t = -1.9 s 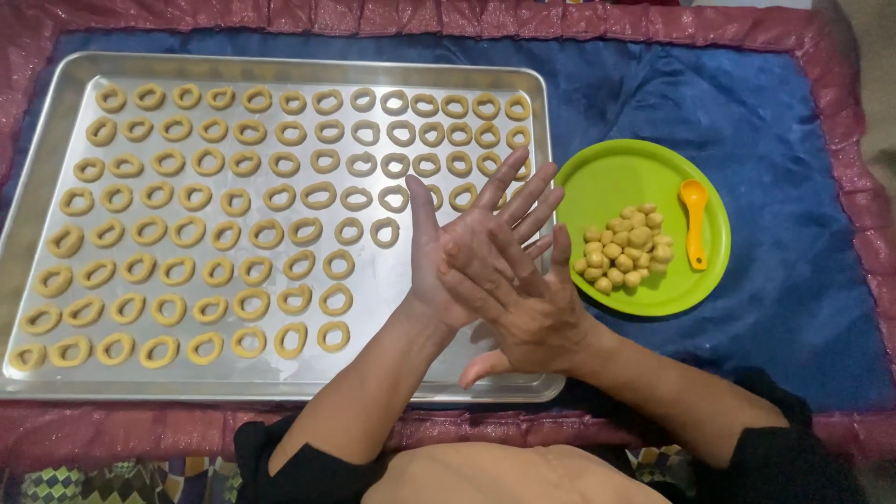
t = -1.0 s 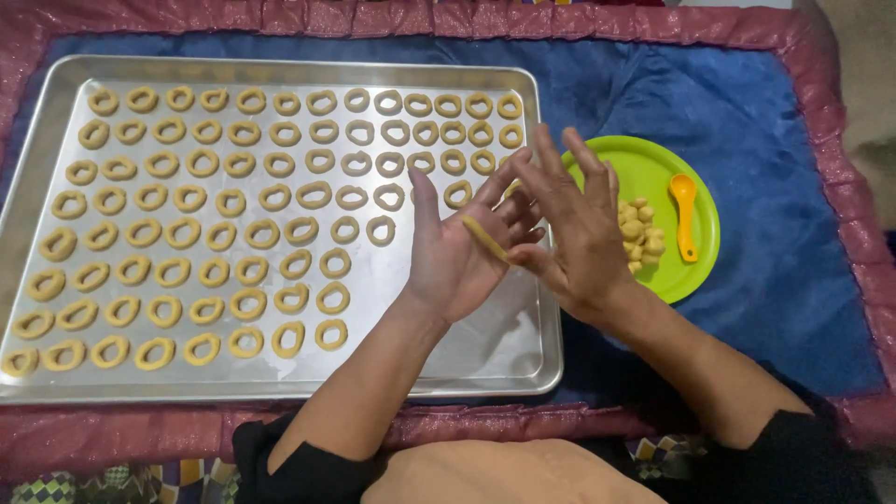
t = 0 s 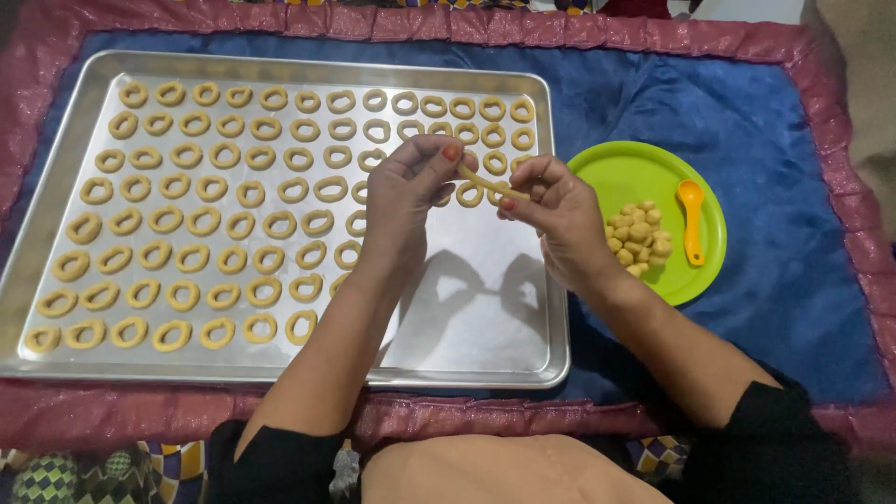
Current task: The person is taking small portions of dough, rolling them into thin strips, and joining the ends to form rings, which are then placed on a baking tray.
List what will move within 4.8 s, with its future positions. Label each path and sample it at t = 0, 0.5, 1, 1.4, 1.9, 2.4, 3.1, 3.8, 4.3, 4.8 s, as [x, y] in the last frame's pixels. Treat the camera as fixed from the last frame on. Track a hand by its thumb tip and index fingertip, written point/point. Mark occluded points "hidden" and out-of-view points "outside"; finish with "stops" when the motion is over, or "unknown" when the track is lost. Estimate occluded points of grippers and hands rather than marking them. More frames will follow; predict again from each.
small yellow dough piece: [486, 183] [465, 192] [438, 204] [429, 227] [430, 219] stops
left hand: [460, 146]/[460, 146] [453, 182]/[446, 171] [432, 196]/[435, 185] [418, 222]/[421, 210] [416, 203]/[416, 187] [513, 172]/[510, 144] [412, 170]/[504, 124] [424, 165]/[501, 127] [427, 167]/[516, 134] [432, 161]/[546, 142]
right hand: [499, 198]/[514, 177] [472, 175]/[471, 156] [438, 191]/[446, 184] [434, 215]/[435, 210] [485, 197]/[476, 193] [598, 261]/[606, 257] [485, 304]/[503, 191] [467, 368]/[472, 252] [483, 319]/[496, 197] [495, 332]/[486, 210]

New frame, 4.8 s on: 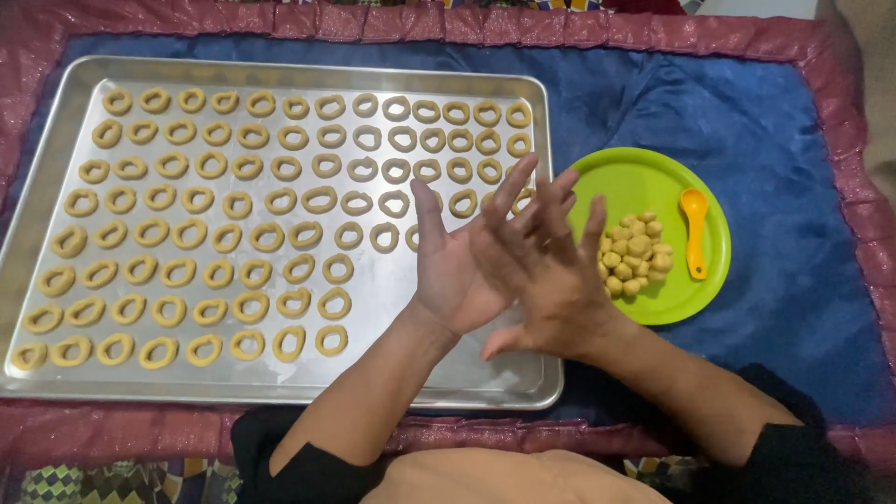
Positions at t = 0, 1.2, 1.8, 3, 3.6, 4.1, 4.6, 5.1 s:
small yellow dough piece: hidden hidden [475, 259] hidden [477, 257] [486, 257] [495, 257] [487, 256]
left hand: [417, 179]/[538, 159] [400, 179]/[512, 153] [406, 177]/[523, 158] [405, 180]/[514, 163] [406, 178]/[520, 157] [406, 177]/[520, 159] [407, 176]/[528, 155] [410, 177]/[520, 160]
right hand: [482, 360]/[474, 230] [465, 403]/[443, 290] [486, 372]/[469, 248] [462, 372]/[447, 260] [474, 356]/[469, 233] [464, 395]/[449, 277] [493, 327]/[493, 199] [467, 387]/[451, 271]

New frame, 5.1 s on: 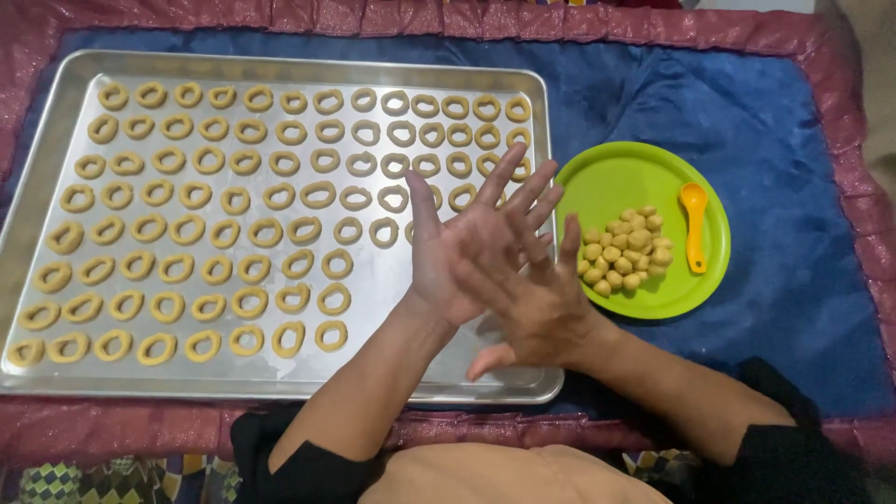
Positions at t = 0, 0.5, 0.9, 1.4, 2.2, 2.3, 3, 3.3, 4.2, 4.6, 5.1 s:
small yellow dough piece: [488, 248] [480, 247] [512, 268] [521, 200] [526, 210] [527, 210] [463, 239] [461, 236] [457, 235] [455, 234] hidden
small yellow dough piece: hidden hidden hidden hidden hidden hidden hidden hidden hidden [529, 224] [487, 236]
left hand: [411, 169]/[522, 151] [412, 169]/[529, 154] [465, 185]/[545, 171] [523, 198]/[524, 183] [519, 217]/[517, 200] [518, 217]/[516, 200] [457, 231]/[452, 217] [452, 228]/[449, 219] [520, 181]/[533, 158] [477, 166]/[537, 147] [397, 166]/[489, 113]
right hand: [468, 381]/[452, 263] [481, 336]/[476, 214] [501, 255]/[504, 236] [516, 237]/[519, 198] [534, 203]/[538, 181] [533, 201]/[540, 186] [468, 220]/[470, 215] [464, 222]/[463, 220] [589, 232]/[592, 219] [524, 225]/[523, 205] [467, 359]/[464, 230]

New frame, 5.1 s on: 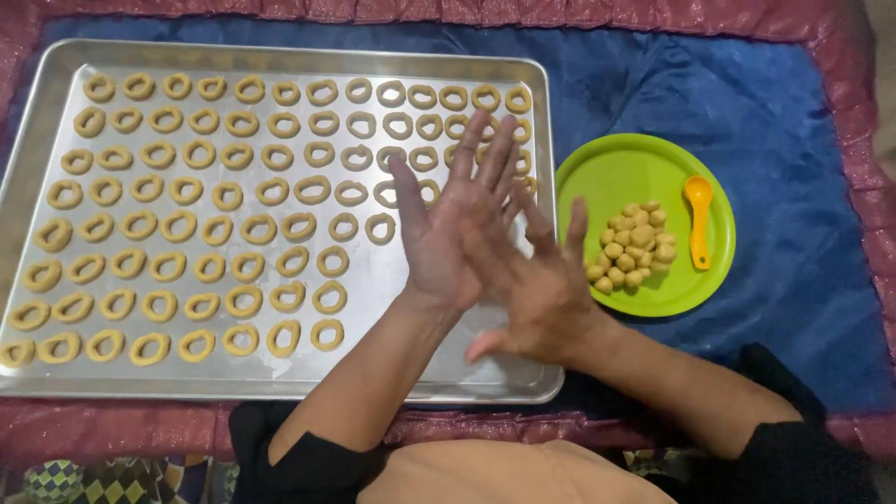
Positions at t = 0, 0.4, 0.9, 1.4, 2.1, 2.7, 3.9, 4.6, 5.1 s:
small yellow dough piece: [485, 233] [448, 244] [469, 240] [481, 224] hidden hidden [490, 244] [490, 237] [463, 239]
left hand: [391, 162]/[487, 106] [363, 159]/[445, 94] [390, 167]/[498, 107] [394, 162]/[513, 115] [382, 151]/[488, 119] [393, 151]/[507, 120] [399, 150]/[539, 127] [397, 153]/[530, 126] [399, 154]/[514, 128]
right hand: [465, 361]/[461, 228] [442, 372]/[445, 251] [453, 347]/[468, 208] [447, 315]/[484, 166] [450, 363]/[436, 243] [454, 342]/[449, 217] [505, 286]/[513, 143] [493, 294]/[496, 156] [464, 376]/[436, 258]

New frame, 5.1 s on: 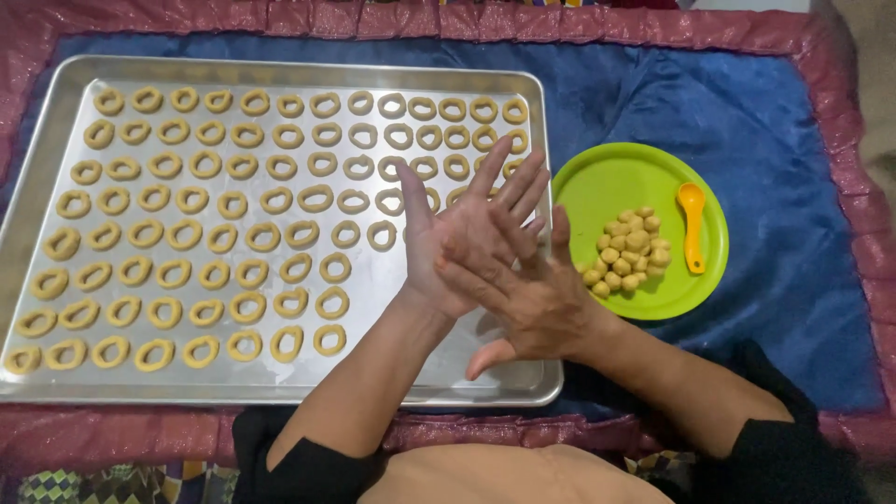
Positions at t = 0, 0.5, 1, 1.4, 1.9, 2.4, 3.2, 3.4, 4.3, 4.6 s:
small yellow dough piece: [464, 245] [438, 248] [449, 244] [457, 240] [467, 236] [489, 224] [527, 204] [498, 202] [523, 204] [509, 214]
left hand: [401, 163]/[511, 138] [390, 162]/[504, 132] [398, 162]/[510, 139] [397, 159]/[513, 137] [396, 163]/[515, 136] [394, 160]/[514, 131] [529, 193]/[535, 191] [495, 172]/[501, 168] [513, 206]/[515, 189] [500, 218]/[503, 197]
right hand: [465, 380]/[437, 264] [462, 372]/[432, 252] [462, 377]/[436, 261] [468, 382]/[436, 264] [470, 338]/[459, 215] [457, 352]/[443, 238] [553, 198]/[539, 165] [506, 233]/[509, 195] [529, 192]/[534, 177] [510, 205]/[513, 194]

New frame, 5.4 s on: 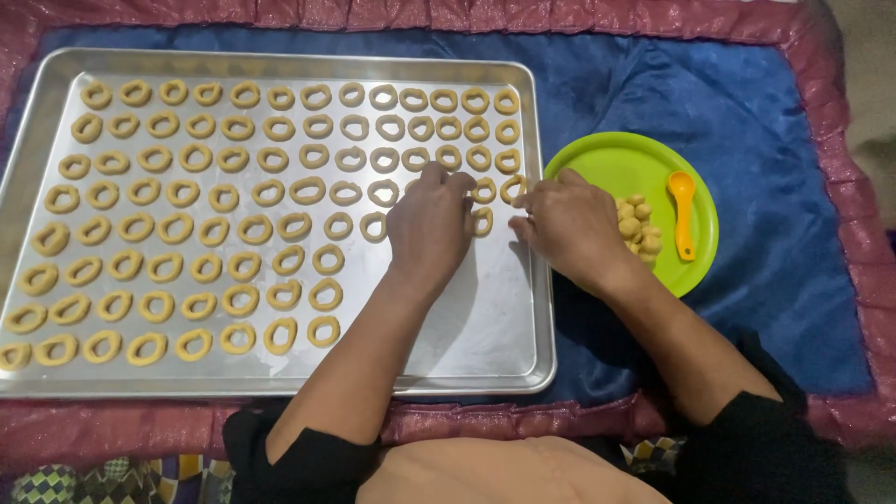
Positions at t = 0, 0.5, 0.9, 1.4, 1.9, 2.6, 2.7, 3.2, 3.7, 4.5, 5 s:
small yellow dough piece: [519, 205] [514, 193] [518, 191] [497, 200] [474, 210] [445, 225] [451, 225] [481, 228] hidden hidden [477, 237]
left hand: [463, 202]/[469, 188] [479, 204]/[493, 190] [478, 220]/[485, 214] [425, 142]/[497, 111] [378, 153]/[480, 107] [376, 160]/[460, 106] [372, 163]/[464, 107] [395, 153]/[514, 122] [390, 158]/[486, 126] [392, 157]/[500, 128] [406, 156]/[526, 136]
right hand: [516, 222]/[523, 215] [509, 196]/[510, 180] [517, 188]/[514, 173] [469, 254]/[458, 216] [454, 298]/[477, 173] [435, 363]/[435, 247] [439, 334]/[441, 215] [505, 279]/[510, 137] [453, 374]/[436, 264] [462, 333]/[449, 223] [480, 334]/[467, 210]

